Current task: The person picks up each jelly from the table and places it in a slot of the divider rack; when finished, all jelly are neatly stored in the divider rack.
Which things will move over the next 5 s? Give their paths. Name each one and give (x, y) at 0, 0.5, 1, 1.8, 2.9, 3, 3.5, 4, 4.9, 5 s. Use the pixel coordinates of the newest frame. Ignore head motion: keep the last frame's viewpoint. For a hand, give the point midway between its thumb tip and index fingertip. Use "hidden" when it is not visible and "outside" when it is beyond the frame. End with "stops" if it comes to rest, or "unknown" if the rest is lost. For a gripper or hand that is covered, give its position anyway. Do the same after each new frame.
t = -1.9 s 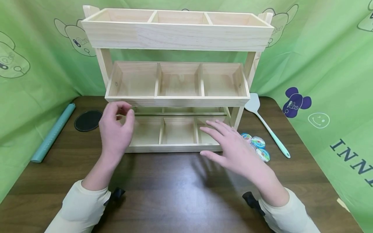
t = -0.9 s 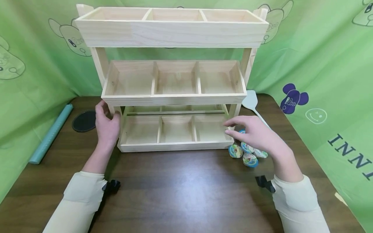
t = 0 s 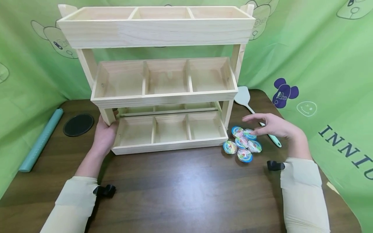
jelly cup with colorful blue lid: (250, 134) (250, 134) (250, 132) (250, 129) (242, 130) (239, 131) (220, 134) (203, 132) (179, 128) (177, 127)
left hand: (114, 114) (115, 119) (116, 119) (117, 121) stops
right hand: (251, 128) (254, 134) (253, 133) (254, 129) (247, 132) (242, 134) (223, 136) (206, 134) (182, 130) (180, 129)

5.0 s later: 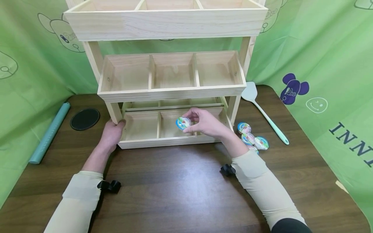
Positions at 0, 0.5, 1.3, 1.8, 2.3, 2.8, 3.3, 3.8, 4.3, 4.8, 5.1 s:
jelly cup with colorful blue lid: (184, 123) (172, 122) (155, 121) (147, 120) (141, 121) (137, 120) (136, 121) stops
right hand: (185, 125) (173, 124) (155, 123) (148, 122) (142, 122) (138, 123) (137, 124) (133, 125) (133, 124) (138, 119) (138, 120)

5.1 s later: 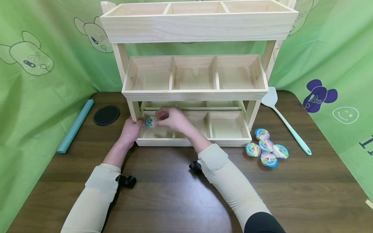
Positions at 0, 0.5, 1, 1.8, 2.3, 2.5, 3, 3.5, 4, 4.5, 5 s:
right hand: (156, 120) (162, 123) (175, 130) (209, 128) (231, 128) (240, 129) (257, 128) (267, 125) (270, 128) (268, 134) (266, 131)

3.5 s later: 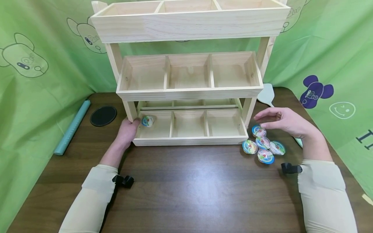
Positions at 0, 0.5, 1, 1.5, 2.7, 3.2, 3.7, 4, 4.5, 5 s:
jelly cup with colorful blue lid: (259, 131) (259, 131) (259, 131) (257, 129) (258, 128) (260, 124) (263, 123) (258, 126) (241, 129) (220, 130)
right hand: (263, 123) (266, 125) (264, 131) (263, 128) (260, 128) (262, 124) (266, 123) (261, 128) (242, 130) (221, 132)

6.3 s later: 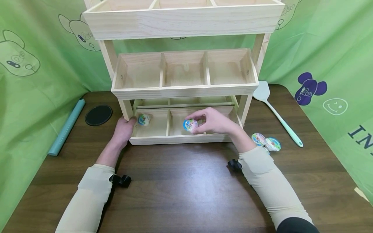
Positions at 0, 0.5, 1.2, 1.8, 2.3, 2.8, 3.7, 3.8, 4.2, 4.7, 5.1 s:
jelly cup with colorful blue lid: (191, 126) (180, 124) (168, 123) (160, 121) (154, 123) (152, 126) (150, 130) stops
right hand: (190, 127) (180, 126) (167, 124) (159, 122) (153, 124) (151, 127) (149, 131) (150, 131) (151, 131) (151, 129) (154, 125)

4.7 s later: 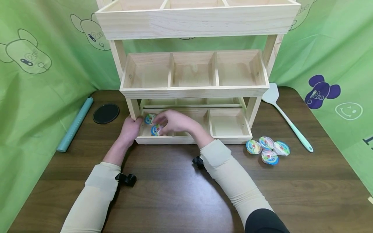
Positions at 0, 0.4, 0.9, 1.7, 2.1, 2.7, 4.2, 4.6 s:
right hand: (158, 129) (161, 125) (166, 126) (187, 130) (198, 131) (218, 130) (257, 127) (265, 129)

